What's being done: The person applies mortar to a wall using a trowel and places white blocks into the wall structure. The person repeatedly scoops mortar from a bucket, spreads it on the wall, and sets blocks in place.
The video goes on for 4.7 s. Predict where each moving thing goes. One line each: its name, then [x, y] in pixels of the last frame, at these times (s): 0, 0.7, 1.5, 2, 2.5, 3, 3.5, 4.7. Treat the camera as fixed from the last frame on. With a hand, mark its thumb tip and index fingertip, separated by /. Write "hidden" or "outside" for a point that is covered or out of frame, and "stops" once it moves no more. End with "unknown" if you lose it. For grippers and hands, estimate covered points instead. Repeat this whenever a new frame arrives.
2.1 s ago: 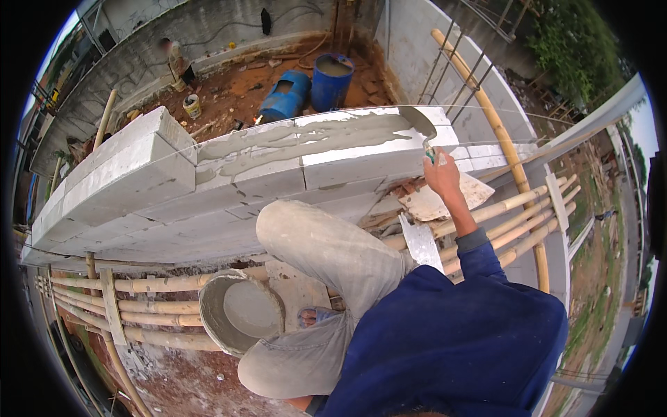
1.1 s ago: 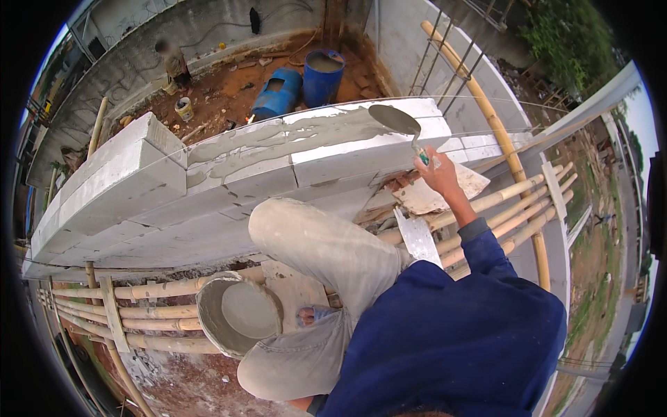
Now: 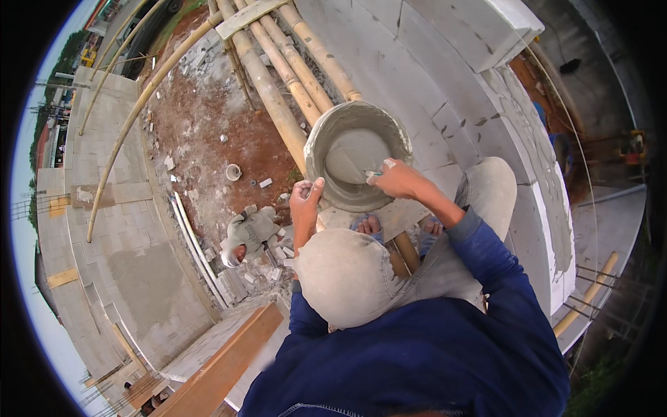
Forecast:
trowel with green handle: [360, 172] [510, 125] [545, 140] [555, 151] [373, 146] [370, 162] [376, 164] [376, 164]
white concrete block: hidden hidden hidden hidden hidden hidden [280, 218] [297, 239]
left hand: [318, 181]/[311, 183] [296, 178]/[295, 175] [270, 170]/[276, 169] [268, 200]/[277, 196] [318, 238]/[315, 238] [324, 253]/[325, 255] [328, 250]/[332, 251] [315, 223]/[289, 239]
right hand: [368, 181]/[382, 178] [523, 153]/[511, 167] [538, 167]/[547, 166] [544, 186]/[556, 181] [402, 154]/[408, 143] [397, 160]/[405, 154] [390, 158]/[392, 154] [382, 143]/[374, 129]

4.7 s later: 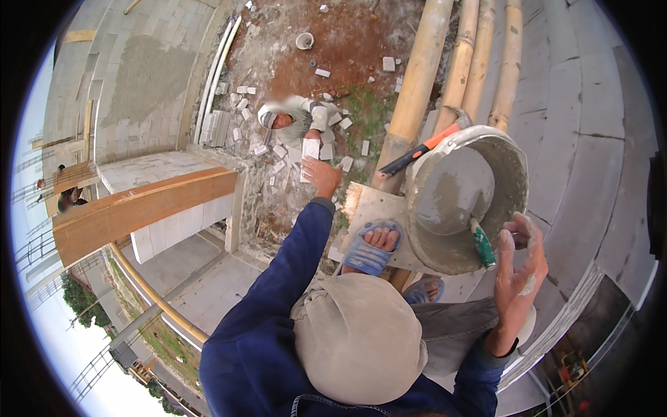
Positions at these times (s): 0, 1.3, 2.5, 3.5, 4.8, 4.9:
trowel with green handle: [473, 225] [497, 211] [452, 187] [482, 229] hidden hidden
white concrete block: [311, 160] hidden [565, 56] [605, 102] [589, 86] [589, 88]
right hand: [509, 235]/[519, 216] [505, 217]/[521, 203] [458, 194]/[459, 189] [486, 263]/[499, 250] unknown

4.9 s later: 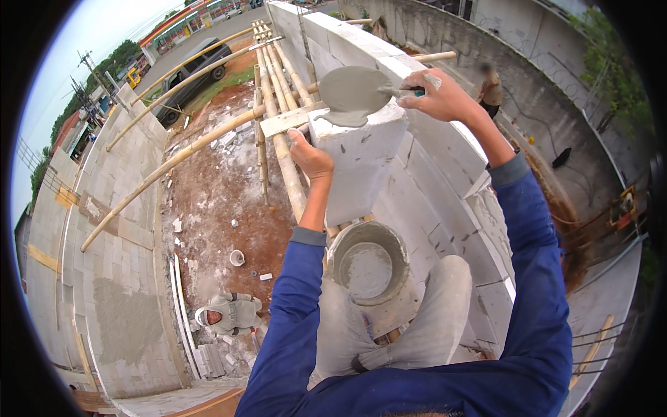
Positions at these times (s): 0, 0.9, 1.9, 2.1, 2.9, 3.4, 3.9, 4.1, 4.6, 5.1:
trowel with green handle: [369, 91] [403, 224] [379, 268] stops
white concrete block: [357, 162] [366, 149] [322, 141] [350, 67] [628, 204] [560, 242] [530, 251] [527, 252] [524, 253] [522, 253]
left hand: [293, 130]/[310, 129] [305, 123]/[316, 123] [271, 145]/[282, 138] [280, 78]/[303, 65] [442, 238]/[422, 222] [285, 235]/[281, 231] [259, 263]/[257, 264] [260, 269]/[257, 269] [249, 285]/[247, 287] [247, 268]/[244, 268]
right hand: [403, 102]/[407, 88] [421, 237]/[429, 241] [346, 184]/[367, 144] [391, 168]/[428, 113] unknown

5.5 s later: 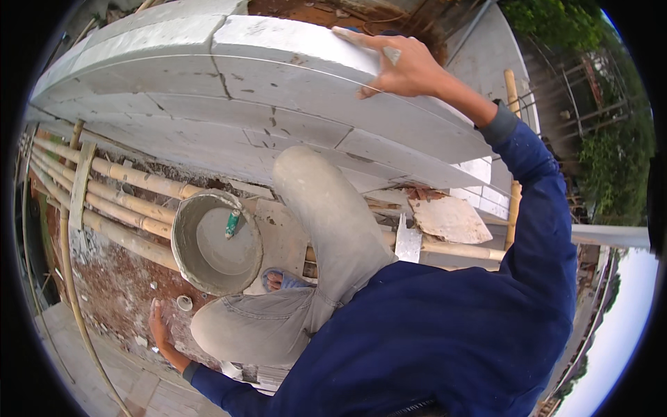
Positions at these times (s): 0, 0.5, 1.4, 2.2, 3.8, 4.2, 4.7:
white concrete block: [349, 89] [344, 88] [365, 84] stops
left hand: [154, 302]/[154, 298] [120, 243]/[116, 230] [157, 286]/[155, 277] [218, 78]/[239, 15] [230, 59]/[236, 10] [232, 62]/[240, 9] [233, 60]/[244, 8]
right hand: [368, 92]/[341, 34] [360, 94]/[332, 33] [410, 32]/[391, 4] [388, 236]/[393, 226] [420, 236]/[421, 237] [486, 163]/[493, 156] [454, 172]/[462, 164]

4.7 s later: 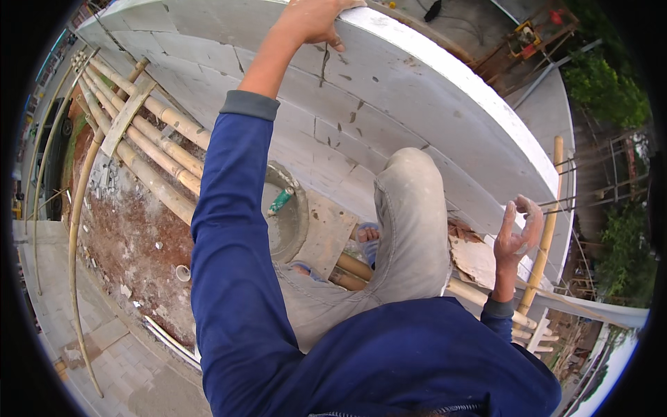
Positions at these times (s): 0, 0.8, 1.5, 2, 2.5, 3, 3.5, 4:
left hand: [336, 44]/[359, 2] [332, 44]/[358, 2] [326, 42]/outside [334, 44]/[360, 2] [332, 45]/[358, 4] [193, 122]/[167, 93] [274, 292]/[276, 298] [289, 297]/[293, 303]
right hand: [511, 204]/[520, 198] [454, 219]/[469, 200] [421, 225]/[439, 193] [429, 222]/[444, 192] [428, 224]/[445, 194] [331, 162]/[325, 139] [283, 218]/[267, 205] [283, 215]/[268, 202]

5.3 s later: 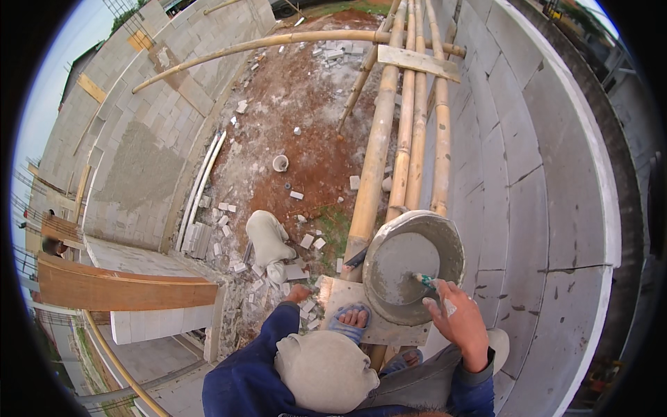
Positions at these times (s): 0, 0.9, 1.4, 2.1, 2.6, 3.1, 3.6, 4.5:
trowel with green handle: [421, 278] [421, 278] [421, 278] [421, 278] [424, 277] [420, 277] [408, 274] [410, 263]
white concrete block: [276, 273] [276, 273] [276, 273] [292, 251] [288, 251] [300, 59] [430, 92] [491, 149]
left hand: [314, 290]/[306, 296] [315, 292]/[308, 290] [306, 280]/[287, 273] [305, 283]/[278, 275] [236, 250]/[211, 221] outside [428, 39]/outside [558, 100]/[535, 66]
right hand: [430, 304]/[438, 284] [433, 303]/[439, 283] [431, 299]/[434, 281] [428, 294]/[430, 273] [441, 291]/[449, 270] [428, 290]/[438, 274] [409, 286]/[414, 277] [421, 288]/[424, 282]

